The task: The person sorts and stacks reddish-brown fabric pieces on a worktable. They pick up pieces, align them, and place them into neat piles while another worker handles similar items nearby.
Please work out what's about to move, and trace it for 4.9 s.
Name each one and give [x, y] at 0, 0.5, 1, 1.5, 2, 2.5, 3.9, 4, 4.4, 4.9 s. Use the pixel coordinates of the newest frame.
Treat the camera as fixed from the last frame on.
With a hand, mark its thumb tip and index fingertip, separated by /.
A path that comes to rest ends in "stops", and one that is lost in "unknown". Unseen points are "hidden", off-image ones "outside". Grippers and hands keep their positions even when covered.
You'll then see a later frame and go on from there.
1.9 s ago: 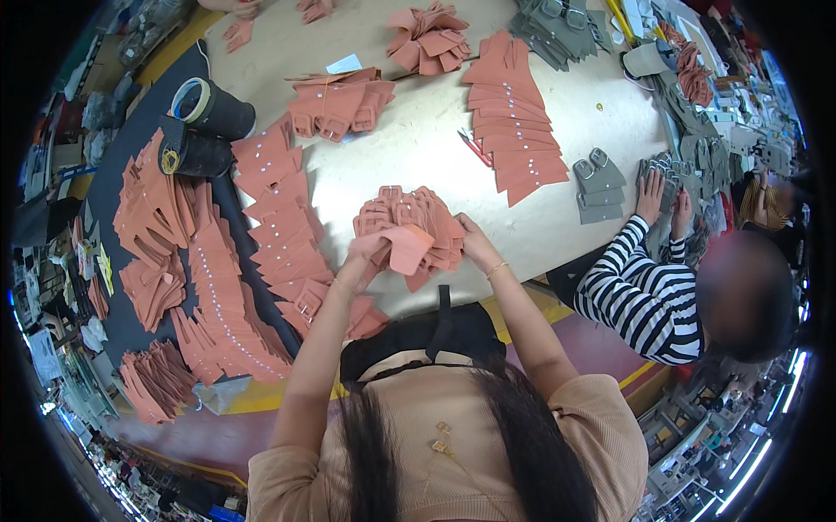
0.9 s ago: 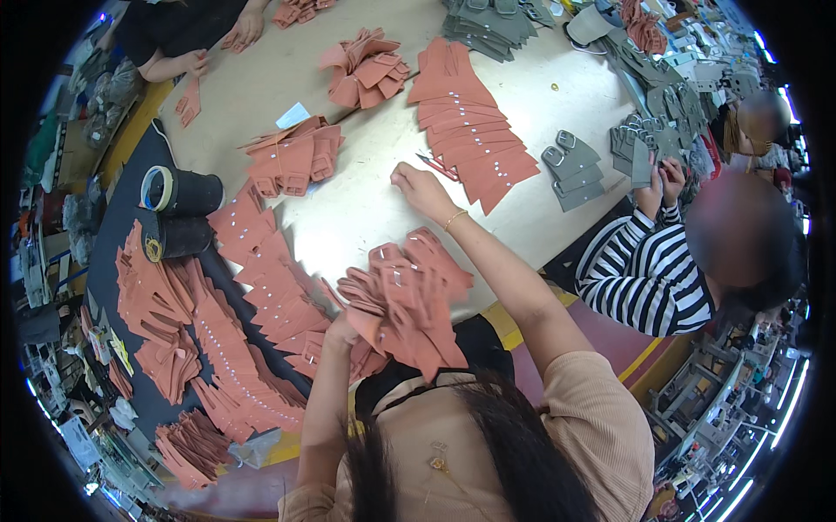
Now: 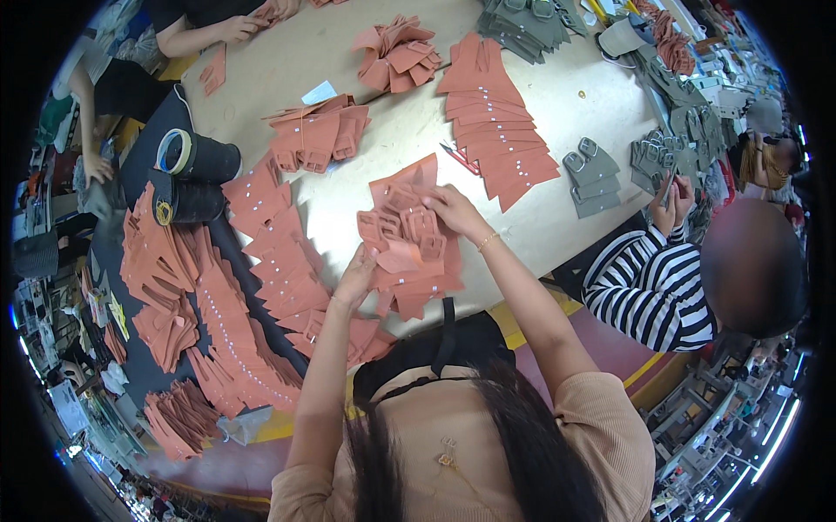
small stack of reddish-brown buckled pieces: hidden hidden hidden [349, 220] [346, 196] [338, 197] stops
small stack of reddish-brown buckled pieces: hidden hidden [407, 166] [382, 179] [404, 179] [416, 179] [403, 160] stops
left hand: [371, 243]/[378, 235] [388, 236]/[342, 205] [370, 232]/[354, 199] [336, 221]/[322, 205] [321, 218]/[319, 210] [368, 229]/[342, 206] [396, 277]/[373, 252] stops
right hand: [424, 202]/[424, 196] [421, 165]/[419, 165] [425, 174]/[425, 175] [380, 138]/[379, 136] [405, 166]/[394, 139] [425, 157]/[419, 142] [444, 228]/[440, 218] [467, 233]/[461, 222] [481, 260]/[482, 250] [465, 319]/[462, 284]

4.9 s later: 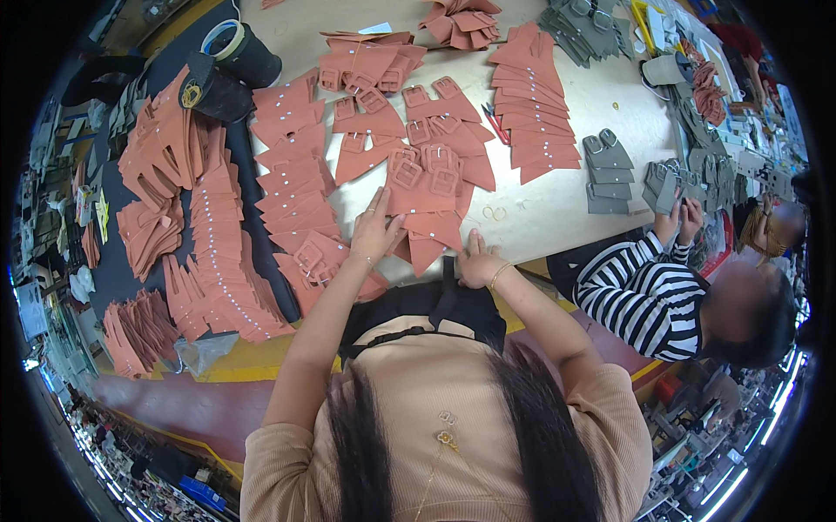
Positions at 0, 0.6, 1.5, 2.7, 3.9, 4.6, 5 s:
left hand: [401, 217]/[384, 188] [400, 217]/[383, 188] [400, 218]/[382, 189] [397, 217]/[381, 189] [396, 215]/[380, 188] [378, 206]/[376, 200] [379, 211]/[377, 200]

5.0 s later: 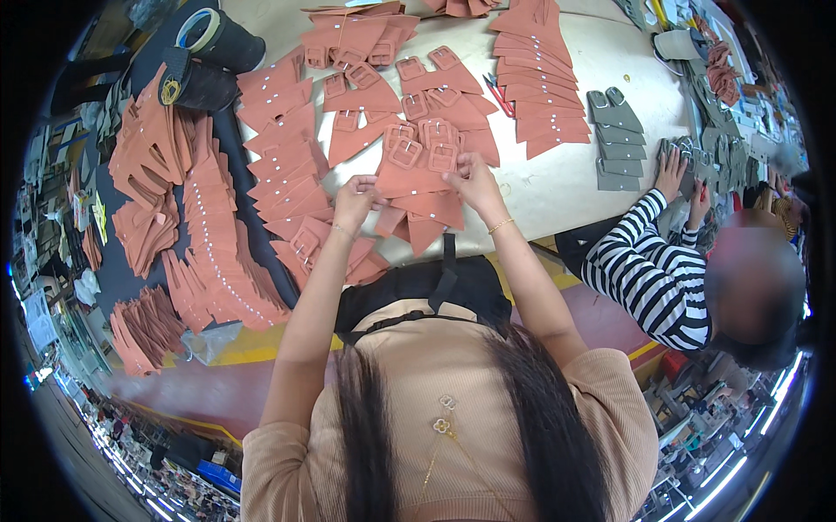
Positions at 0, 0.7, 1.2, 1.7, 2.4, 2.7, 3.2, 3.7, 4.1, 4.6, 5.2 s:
bundle of reddish-brown buckled pieces: [418, 170] [420, 172] [419, 175] [420, 173] [421, 156] stops
reddish-brown double-buckle piece: hidden hidden hidden [431, 206] [419, 187] [420, 178] [455, 193] [522, 199] [520, 203] [526, 199] [526, 199]
left hand: [377, 190]/[374, 178] [385, 182]/[385, 184] [386, 183]/[384, 184] [389, 184]/[386, 186] [372, 172]/[388, 186] [383, 171]/[390, 185] [426, 212]/[426, 207] [410, 231]/[403, 231] [419, 233]/[412, 239] stops
right hand: [445, 174]/[457, 164] [475, 126]/[477, 129] [458, 195]/[463, 194] [449, 208]/[460, 200] [445, 199]/[443, 190] [448, 182]/[458, 176] [486, 190]/[484, 181] [537, 204]/[547, 199] [510, 185]/[517, 173] [468, 178]/[473, 167] [458, 152]/[461, 143]

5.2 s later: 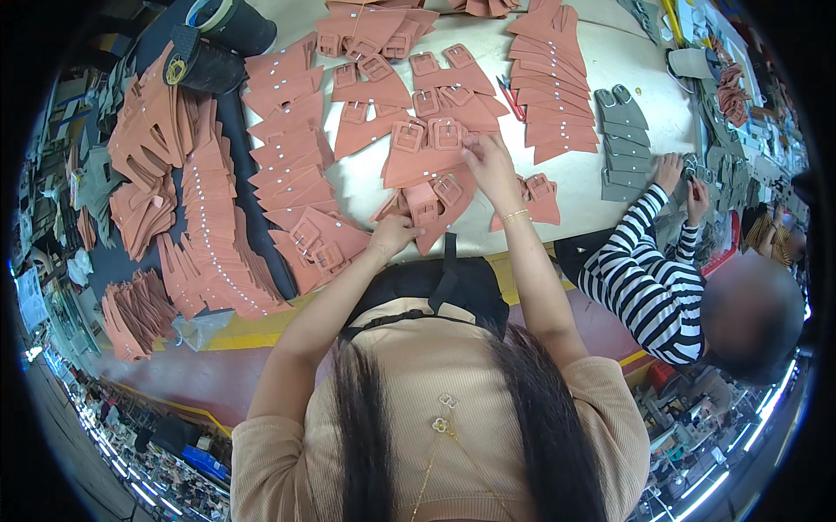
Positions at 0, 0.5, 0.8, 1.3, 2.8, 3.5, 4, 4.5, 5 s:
reddish-brown double-buckle piece: [438, 205] [437, 206] [434, 209] [420, 197] [420, 227] [417, 218] [418, 226] stops
reddish-brown double-buckle piece: hidden hidden hidden hidden hidden hidden [428, 151] [426, 150] [410, 153]
left hand: [424, 232]/[411, 236] [417, 231]/[409, 231] [414, 234]/[413, 225] [394, 185]/[398, 167] [406, 226]/[402, 215] [390, 206]/[380, 192] [394, 220]/[384, 200] [398, 179]/[384, 166] [392, 165]/[380, 167]
right hand: [466, 152]/[470, 143] [462, 134]/[465, 128] [482, 176]/[485, 171] [473, 164]/[475, 158] [422, 210]/[432, 210] [443, 214]/[451, 202] [442, 216]/[446, 212] [455, 162]/[464, 146] [450, 164]/[450, 139]

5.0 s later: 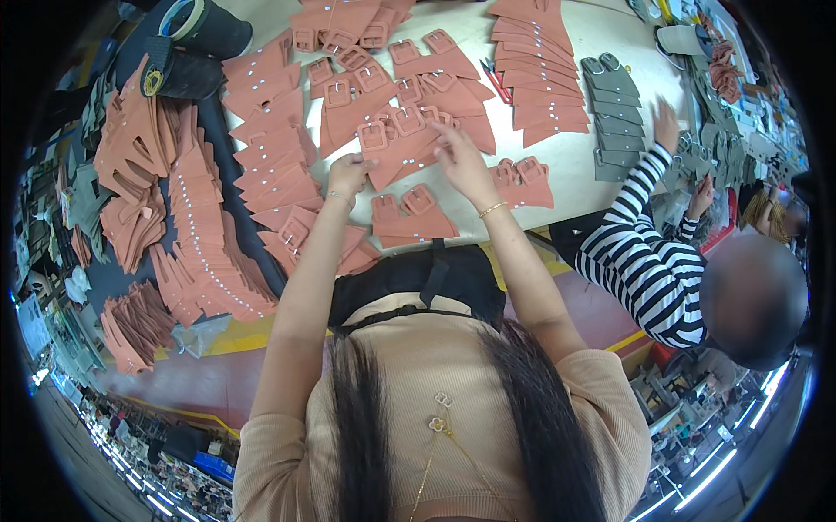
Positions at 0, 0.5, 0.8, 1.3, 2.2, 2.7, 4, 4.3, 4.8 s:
reddish-brown double-buckle piece: [396, 144] [357, 132] stops
reddish-brown double-buckle piece: hidden [413, 140] [413, 140] [410, 142] [409, 211] [433, 217] [522, 173] stops
left hand: [378, 157]/[366, 159] [341, 151]/[338, 147] [341, 154]/[333, 145] [379, 213]/[364, 187] [378, 198]/[375, 206] [409, 220]/[397, 204] [377, 188]/[364, 173] [371, 182]/[368, 174] [376, 180]/[370, 176]
right hand: [437, 152]/[436, 127] [446, 144]/[452, 137] [436, 147]/[447, 138] [431, 140]/[444, 131] [433, 209]/[439, 201] [441, 212]/[445, 199] [513, 156]/[523, 137] [474, 139]/[471, 134] [443, 142]/[457, 138]

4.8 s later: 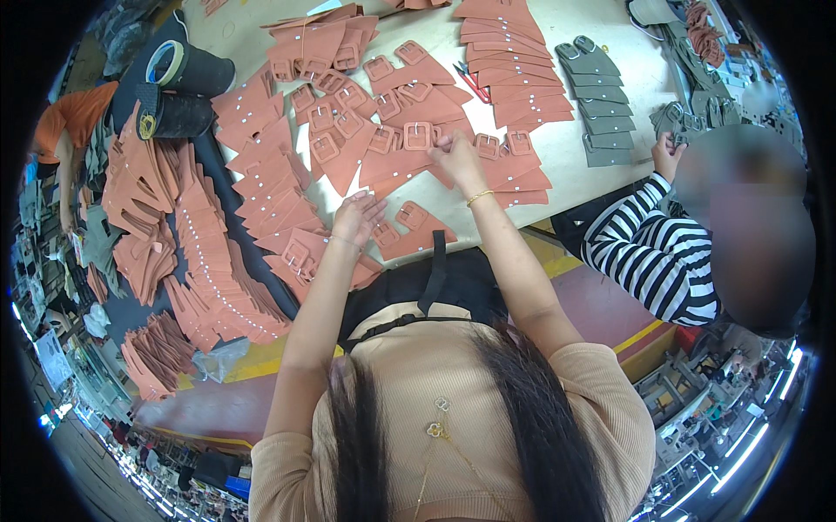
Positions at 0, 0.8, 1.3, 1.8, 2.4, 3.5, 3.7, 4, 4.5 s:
reddish-brown double-buckle piece: [400, 154] [398, 151] [478, 141] [456, 147] [459, 146] [505, 158] stops
left hand: [370, 195]/[366, 192] [369, 195]/[366, 194] [363, 197]/[364, 196] [346, 183]/[345, 185] [360, 221]/[354, 207] [356, 227]/[341, 219] [358, 225]/[340, 217] [357, 225]/[341, 219] [353, 231]/[338, 216]
right hand: [430, 150]/[443, 145] [416, 146]/[426, 142] [465, 133]/[475, 130] [445, 144]/[455, 137] [448, 141]/[458, 134] [417, 144]/[420, 131] [437, 156]/[444, 140] [437, 160]/[443, 141] [420, 175]/[427, 164]

